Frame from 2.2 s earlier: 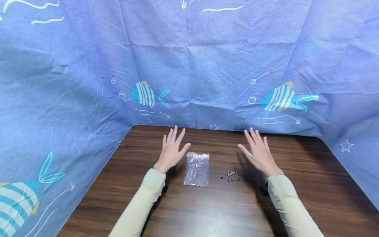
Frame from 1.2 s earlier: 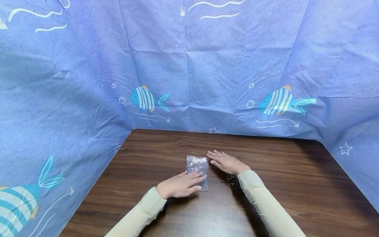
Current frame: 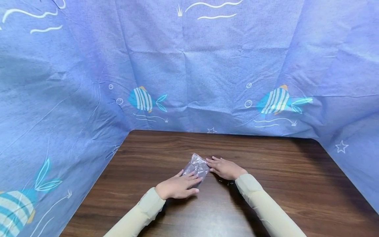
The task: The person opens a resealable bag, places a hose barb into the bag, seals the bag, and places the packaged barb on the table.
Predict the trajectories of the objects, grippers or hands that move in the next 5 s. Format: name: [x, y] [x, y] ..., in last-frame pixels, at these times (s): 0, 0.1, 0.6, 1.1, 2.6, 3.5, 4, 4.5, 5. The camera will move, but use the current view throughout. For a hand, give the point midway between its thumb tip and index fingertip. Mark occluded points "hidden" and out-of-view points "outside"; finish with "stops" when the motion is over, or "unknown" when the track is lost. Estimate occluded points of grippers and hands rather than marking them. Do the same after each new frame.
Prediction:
left hand: [200, 186] [200, 186] [195, 182] [193, 178] [207, 166] [207, 170] [207, 170] [205, 172] [204, 172]
right hand: [209, 167] [209, 168] [211, 172] [210, 178] [215, 163] [208, 166] [207, 167] stops

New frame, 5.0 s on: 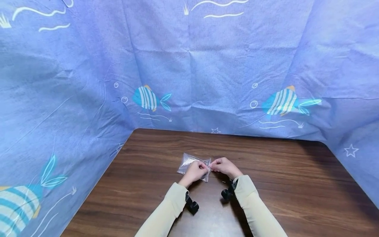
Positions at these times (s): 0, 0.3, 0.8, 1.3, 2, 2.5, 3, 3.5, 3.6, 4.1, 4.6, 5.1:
left hand: [208, 173] [207, 172] [206, 171] [205, 168] [205, 169] [202, 168] [198, 165] [197, 165] [197, 166] [197, 167] [203, 162] [209, 164]

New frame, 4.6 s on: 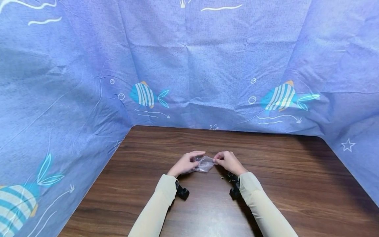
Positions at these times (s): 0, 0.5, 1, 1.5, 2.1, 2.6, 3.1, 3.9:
small metal hose barb: hidden hidden hidden [237, 172] [237, 172] [236, 171] [236, 171] [230, 164]
right hand: [214, 162] [214, 162] [220, 161] [232, 168] [239, 175] [238, 174] [240, 173] [233, 165]

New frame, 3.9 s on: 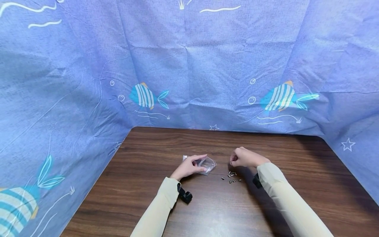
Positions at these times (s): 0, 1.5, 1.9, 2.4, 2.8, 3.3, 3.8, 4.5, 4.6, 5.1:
small metal hose barb: [230, 165] [214, 161] [213, 160] hidden hidden hidden hidden hidden hidden hidden
right hand: [233, 165] [216, 161] [215, 161] [216, 161] [224, 164] [233, 170] [237, 176] stops

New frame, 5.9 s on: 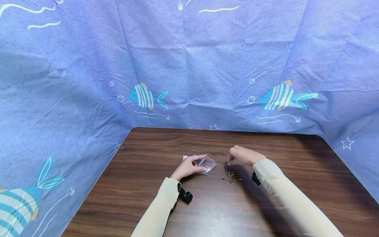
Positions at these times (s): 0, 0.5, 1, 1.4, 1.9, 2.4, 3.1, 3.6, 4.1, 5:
small metal hose barb: [228, 165] [220, 161] [215, 160] [213, 160] [211, 159] hidden hidden hidden hidden hidden
right hand: [230, 166] [222, 163] [217, 162] [215, 161] [212, 161] [215, 163] [229, 169] [232, 173] stops

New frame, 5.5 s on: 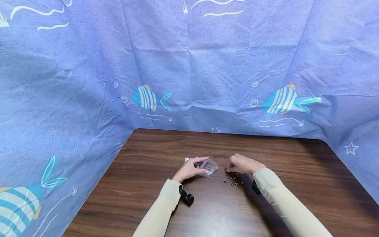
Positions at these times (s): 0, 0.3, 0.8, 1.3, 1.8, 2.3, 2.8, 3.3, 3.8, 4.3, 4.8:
small metal hose barb: [226, 170] [224, 167] [217, 162] [213, 160] [211, 159] hidden hidden hidden hidden hidden hidden
right hand: [230, 173] [226, 169] [219, 163] [215, 161] [213, 161] [215, 163] [223, 166] [233, 171] [238, 175] stops

